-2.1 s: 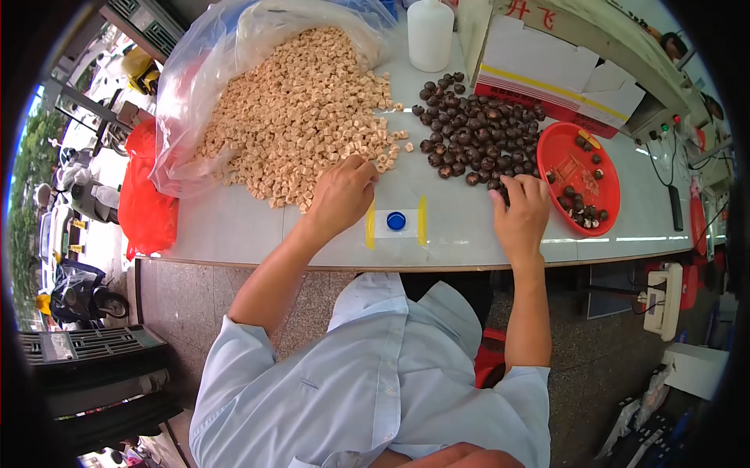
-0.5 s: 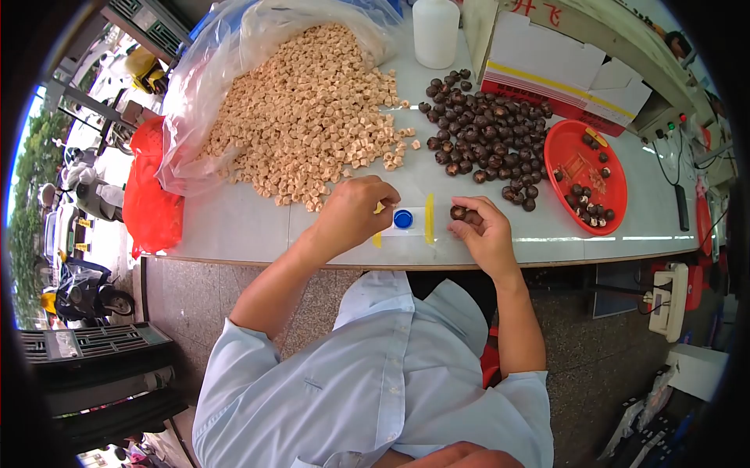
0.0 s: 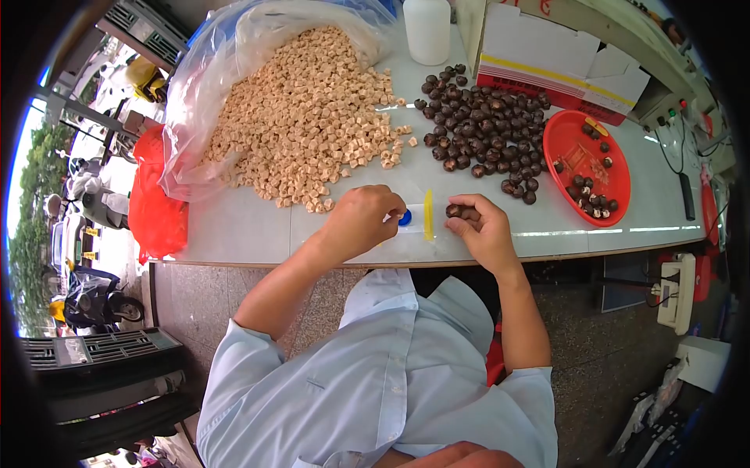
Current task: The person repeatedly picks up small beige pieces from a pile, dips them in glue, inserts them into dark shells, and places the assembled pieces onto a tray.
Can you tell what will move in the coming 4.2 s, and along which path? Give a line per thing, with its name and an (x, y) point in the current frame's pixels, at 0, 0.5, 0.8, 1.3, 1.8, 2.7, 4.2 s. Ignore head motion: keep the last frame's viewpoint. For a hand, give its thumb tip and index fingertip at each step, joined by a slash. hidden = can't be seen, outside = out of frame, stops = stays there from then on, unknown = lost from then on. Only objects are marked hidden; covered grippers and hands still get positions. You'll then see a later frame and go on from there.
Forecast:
dark brown shell: (461, 212) (461, 210) (456, 213) (430, 220) (432, 224) (522, 196) hidden
small beige piece: (400, 215) (400, 212) (400, 211) (413, 217) (425, 224) hidden hidden
right hand: (448, 223)/(449, 202) (451, 221)/(451, 200) (445, 225)/(447, 203) (419, 231)/(424, 199) (420, 234)/(424, 200) (511, 199)/(519, 186) (456, 215)/(459, 194)

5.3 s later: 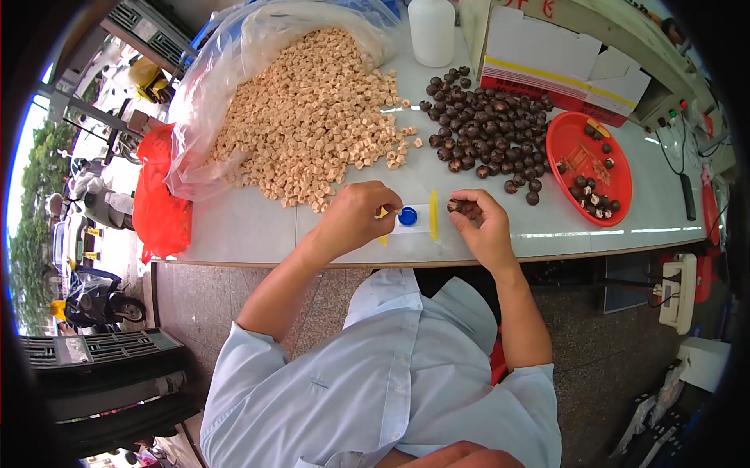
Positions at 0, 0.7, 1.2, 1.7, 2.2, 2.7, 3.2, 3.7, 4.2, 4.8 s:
dark brown shell: (459, 207) (461, 205) (446, 214) (440, 218) (514, 200) (587, 190) hidden hidden hidden hidden
small beige piece: (397, 212) (407, 211) (414, 210) (433, 218) hidden hidden hidden hidden hidden hidden
dark brown shell: hidden hidden hidden hidden hidden hidden (508, 192) (495, 201) (463, 205) (467, 207)
left hand: (390, 217)/(397, 206) (397, 218)/(403, 212) (407, 215)/(412, 203) (426, 221)/(430, 210) (358, 189)/(357, 176) (342, 205)/(343, 196) (368, 206)/(365, 195) (356, 203)/(359, 189) (359, 198)/(364, 191) (364, 199)/(370, 189)
right hand: (451, 217)/(452, 196) (451, 216)/(453, 194) (440, 226)/(442, 203) (432, 228)/(436, 204) (507, 202)/(509, 189) (580, 187)/(591, 179) (503, 197)/(508, 185) (492, 198)/(487, 184) (458, 217)/(454, 197) (459, 216)/(458, 195)

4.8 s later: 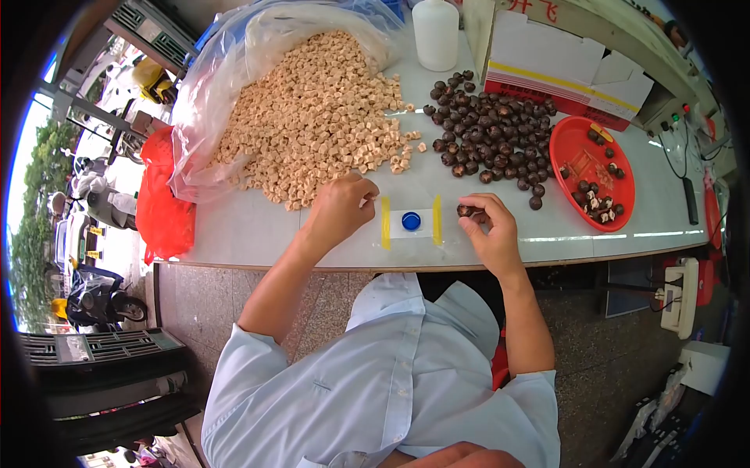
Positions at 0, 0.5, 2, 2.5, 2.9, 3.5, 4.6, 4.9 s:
dark brown shell: (470, 212) (469, 212) (443, 224) (481, 217) (593, 195) hidden hidden hidden
small beige piece: (374, 199) (409, 219) (437, 224) hidden hidden hidden hidden hidden
dark brown shell: hidden hidden hidden hidden (537, 202) (532, 204) (477, 208) (476, 208)
small beige piece: hidden hidden hidden hidden hidden hidden (377, 191) (406, 217)
left hand: (368, 203)/(373, 194) (401, 224)/(409, 214) (431, 229)/(435, 220) (387, 191)/(385, 178) (362, 176)/(359, 167) (372, 192)/(369, 190) (373, 195)/(378, 187) (399, 221)/(407, 211)
right hand: (463, 221)/(462, 200) (461, 221)/(462, 200) (435, 234)/(438, 209) (472, 220)/(474, 204) (593, 194)/(601, 189) (523, 207)/(535, 198) (468, 217)/(471, 199) (469, 217)/(472, 197)

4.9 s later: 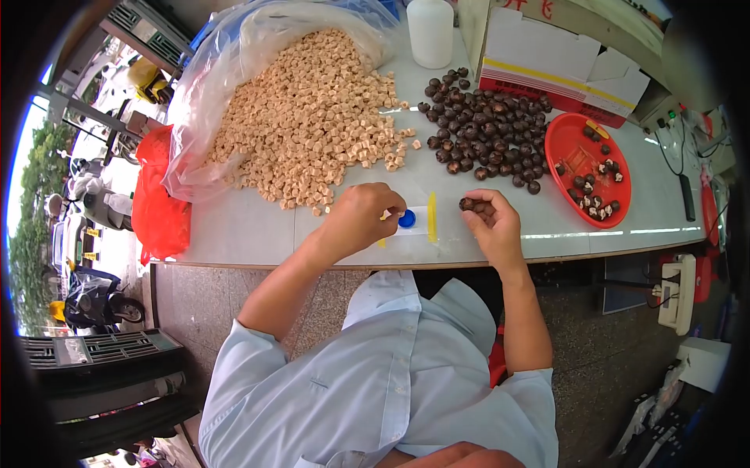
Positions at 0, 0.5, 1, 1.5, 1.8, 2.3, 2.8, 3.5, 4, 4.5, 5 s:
dark brown shell: (471, 205) (473, 205) (461, 210) (437, 218) (442, 217) (580, 193) hidden hidden hidden hidden hidden
small beige piece: (401, 214) (405, 213) (408, 213) (431, 216) (437, 217) hidden hidden hidden hidden hidden hidden
dark brown shell: hidden hidden hidden hidden hidden hidden hidden (483, 197) (457, 214) stops
small beige piece: hidden hidden hidden hidden hidden hidden hidden hidden hidden (381, 193) (403, 217)
left hand: (393, 218)/(401, 208) (396, 219)/(401, 216) (400, 219)/(407, 209) (423, 220)/(429, 210) (428, 219)/(432, 209) (372, 174)/(371, 161) (381, 188)/(370, 185) (381, 193)/(366, 190) (371, 194)/(376, 189) (375, 198)/(381, 190) (395, 220)/(402, 214)
right hand: (464, 214)/(466, 194) (465, 215)/(468, 191) (454, 221)/(455, 201) (432, 230)/(437, 197) (435, 229)/(438, 198) (570, 193)/(576, 186) (499, 182)/(508, 169) (478, 205)/(478, 184) (452, 224)/(447, 202) stops

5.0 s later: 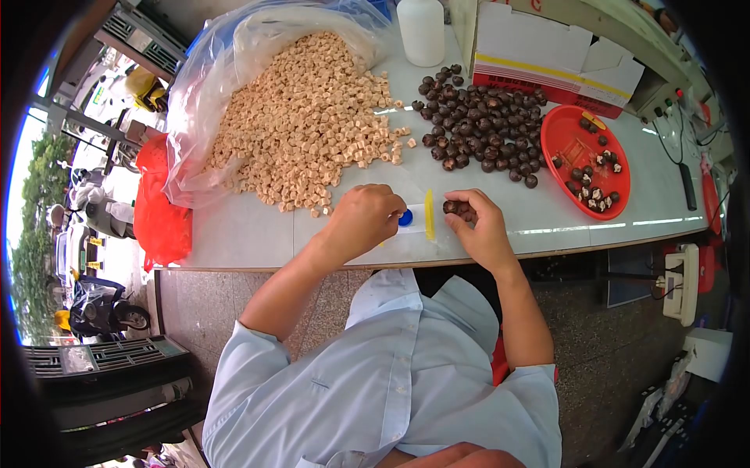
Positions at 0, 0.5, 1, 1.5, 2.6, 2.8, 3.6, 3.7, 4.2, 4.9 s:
dark brown shell: (455, 207) (455, 208) (433, 216) (437, 213) (579, 178) hidden hidden hidden hidden hidden
small beige piece: (400, 215) (410, 211) (421, 207) (431, 212) hidden hidden hidden hidden hidden hidden
dark brown shell: hidden hidden hidden hidden hidden (502, 163) (466, 198) stops
small beige piece: hidden hidden hidden hidden (376, 178) (376, 178) (390, 197) (392, 200) (401, 214) (410, 210)
left hand: (392, 219)/(398, 212) (391, 219)/(398, 214) (412, 213)/(418, 202) (423, 216)/(426, 203) (373, 182)/(365, 176) (370, 191)/(366, 183) (370, 191)/(373, 184) (370, 192)/(373, 185) (392, 219)/(400, 208) (392, 219)/(398, 213)
right hand: (447, 218)/(447, 197) (447, 219)/(447, 197) (426, 227)/(430, 203) (428, 225)/(432, 198) (567, 174)/(574, 163) (498, 165)/(507, 148) (458, 207)/(458, 187) stops

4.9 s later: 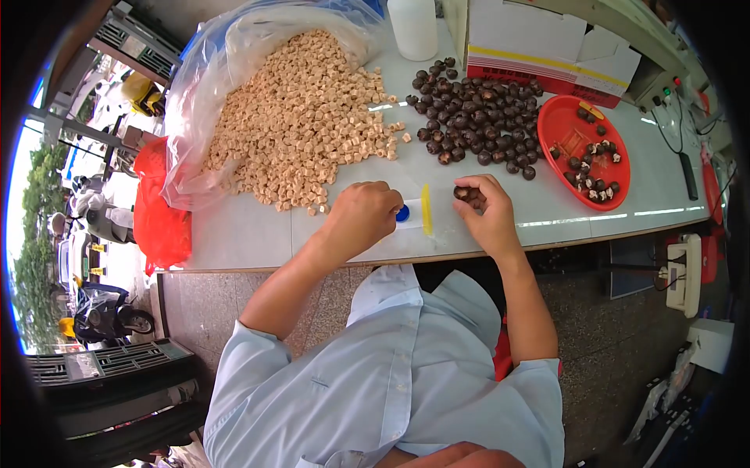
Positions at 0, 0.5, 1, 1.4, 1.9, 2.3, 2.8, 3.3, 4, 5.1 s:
dark brown shell: (465, 193) (434, 210) (434, 209) (440, 214) (451, 210) (469, 210) (471, 217) (477, 217) (486, 222) hidden
small beige piece: (406, 205) (413, 202) (428, 207) (434, 214) (448, 211) (466, 212) (471, 218) (479, 217) (488, 220) hidden
left hand: (388, 215)/(394, 209) (405, 209)/(411, 197) (418, 213)/(422, 203) (427, 218)/(430, 207) (384, 190)/(380, 173) (378, 190)/(373, 175) (361, 194)/(355, 179) (357, 196)/(352, 185) (346, 202)/(342, 193) (324, 212)/(321, 207)
right hand: (456, 203)/(456, 181) (428, 222)/(431, 192) (425, 221)/(431, 191) (429, 221)/(430, 196) (438, 214)/(439, 200) (464, 224)/(457, 204) (481, 230)/(467, 210) (486, 225)/(474, 209) (511, 229)/(478, 219) (524, 148)/(528, 135)

